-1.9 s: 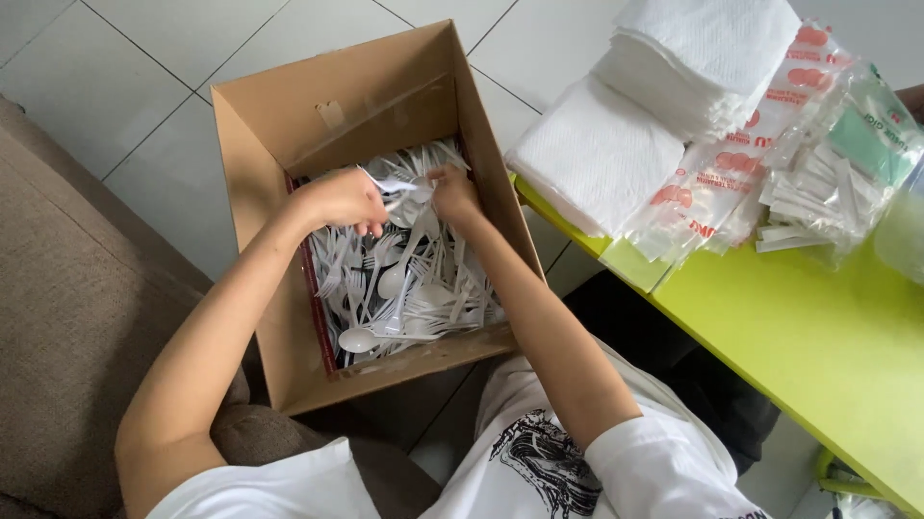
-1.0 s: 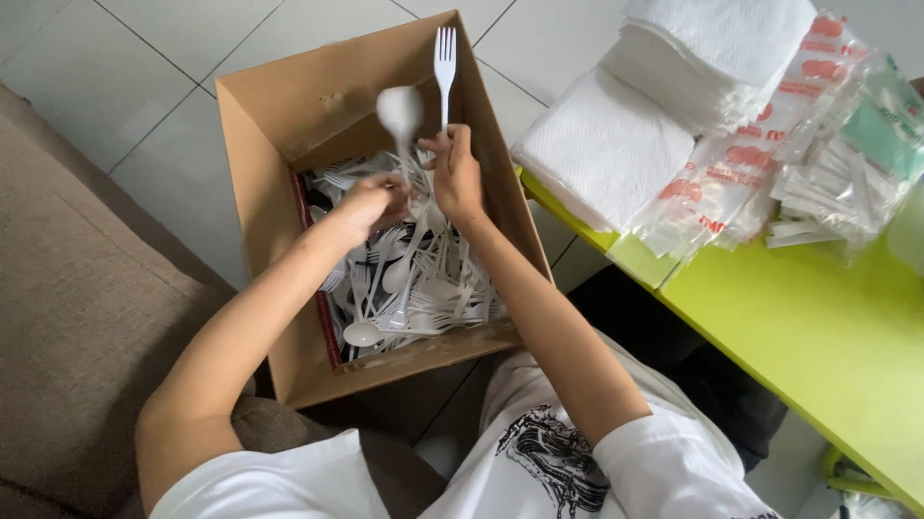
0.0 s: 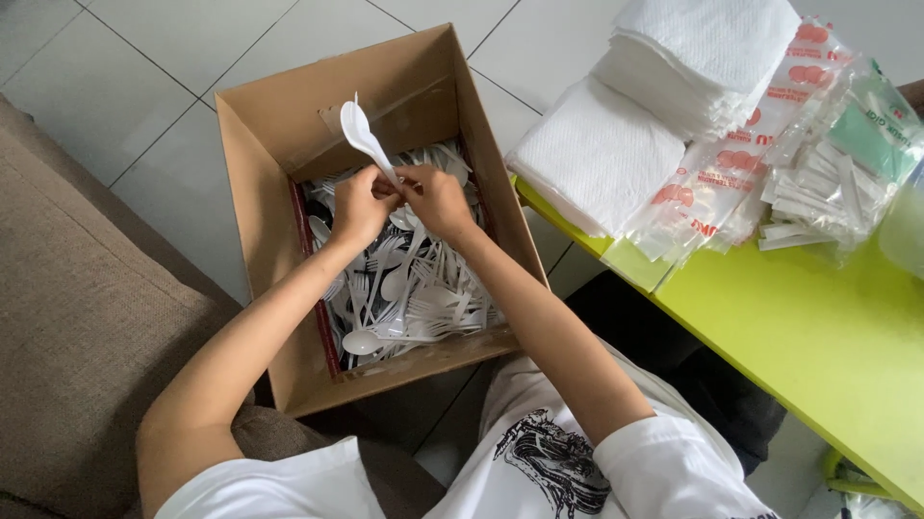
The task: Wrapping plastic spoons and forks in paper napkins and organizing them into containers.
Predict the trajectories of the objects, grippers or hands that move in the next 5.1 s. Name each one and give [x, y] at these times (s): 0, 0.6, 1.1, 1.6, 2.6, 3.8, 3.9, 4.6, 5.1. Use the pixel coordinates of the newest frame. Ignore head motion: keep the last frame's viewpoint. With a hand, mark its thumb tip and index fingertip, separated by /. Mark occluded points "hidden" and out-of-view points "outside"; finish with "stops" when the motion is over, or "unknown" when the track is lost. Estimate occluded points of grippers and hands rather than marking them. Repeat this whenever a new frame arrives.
white plastic spoon and fork pair: [375, 151] [375, 150] [407, 91] [644, 164] [823, 281] [797, 314] [776, 343] [899, 395] [919, 389]
white paper napkin: hidden hidden hidden hidden [613, 177] [763, 157] [794, 190] [845, 334] [837, 369]
left hand: [402, 193]/[399, 185] [397, 172]/[387, 165] [434, 139]/[424, 115] [640, 206]/[615, 159] [630, 202]/[615, 146] [772, 151]/[744, 147] [821, 158]/[808, 173] [848, 316]/[842, 326] [825, 331]/[798, 361]
right hand: [398, 186]/[392, 168] [402, 187]/[388, 164] [439, 170]/[438, 155] [657, 220]/[662, 207] [880, 306]/[889, 298] [863, 318]/[860, 309] [845, 338]/[842, 330] outside outside

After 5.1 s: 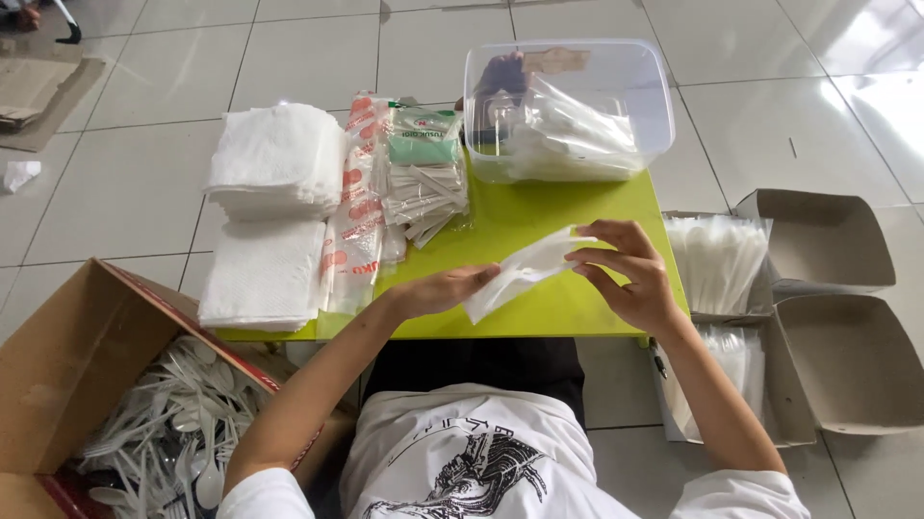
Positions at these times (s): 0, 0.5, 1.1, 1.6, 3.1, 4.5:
white plastic spoon and fork pair: [525, 261] [533, 248] [531, 321] [550, 346] [547, 206] [559, 193]
white paper napkin: [520, 274] [501, 234] [441, 205] [441, 200] [486, 284] [486, 284]
white paper napkin: hidden [543, 265] [557, 263] [605, 258] [605, 266] [605, 266]
left hand: [483, 261]/[508, 285] [457, 237]/[495, 252] [386, 191]/[443, 188] [453, 227]/[446, 195] [421, 199]/[443, 177] [440, 225]/[426, 153]
right hand: [577, 268]/[570, 260] [590, 241]/[586, 238] [584, 324]/[581, 324] [598, 345]/[585, 337] [579, 210]/[578, 204] [588, 202]/[587, 193]

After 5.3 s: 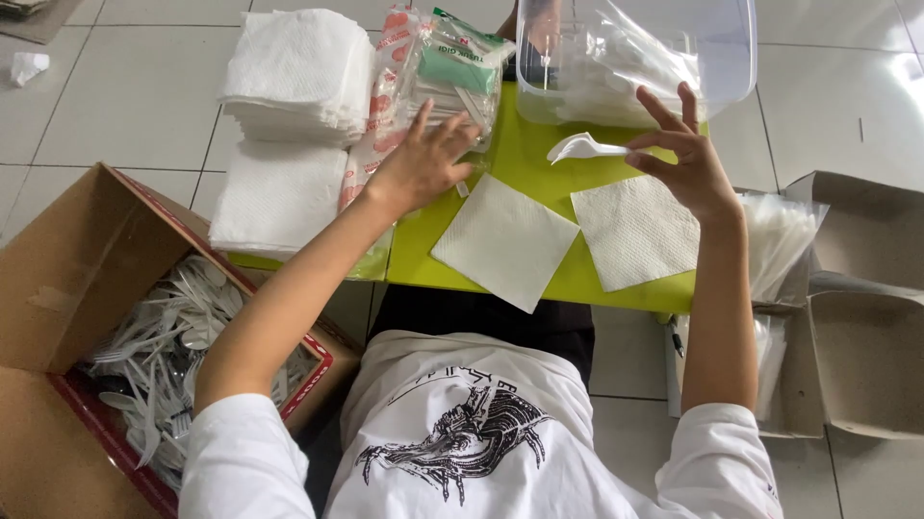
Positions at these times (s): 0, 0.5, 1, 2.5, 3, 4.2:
white plastic spoon and fork pair: [595, 148] [593, 156] [595, 154] [598, 142] [593, 146] [625, 114]
clear plastic wrapper with red print: [375, 137] [378, 133] [385, 174] [386, 182] [381, 139] [381, 139]
paper-wrapped toothpick: [459, 183] [446, 172] [433, 161] hidden hidden hidden
left hand: [440, 162]/[453, 166] [461, 125]/[452, 137] [425, 119]/[429, 124] [411, 128]/[441, 129] [420, 132]/[429, 135] [438, 218]/[451, 215]
right hand: [624, 162]/[625, 153] [622, 167]/[622, 155] [625, 166]/[626, 157] [626, 157]/[630, 146] [624, 157]/[627, 145] [650, 138]/[654, 129]

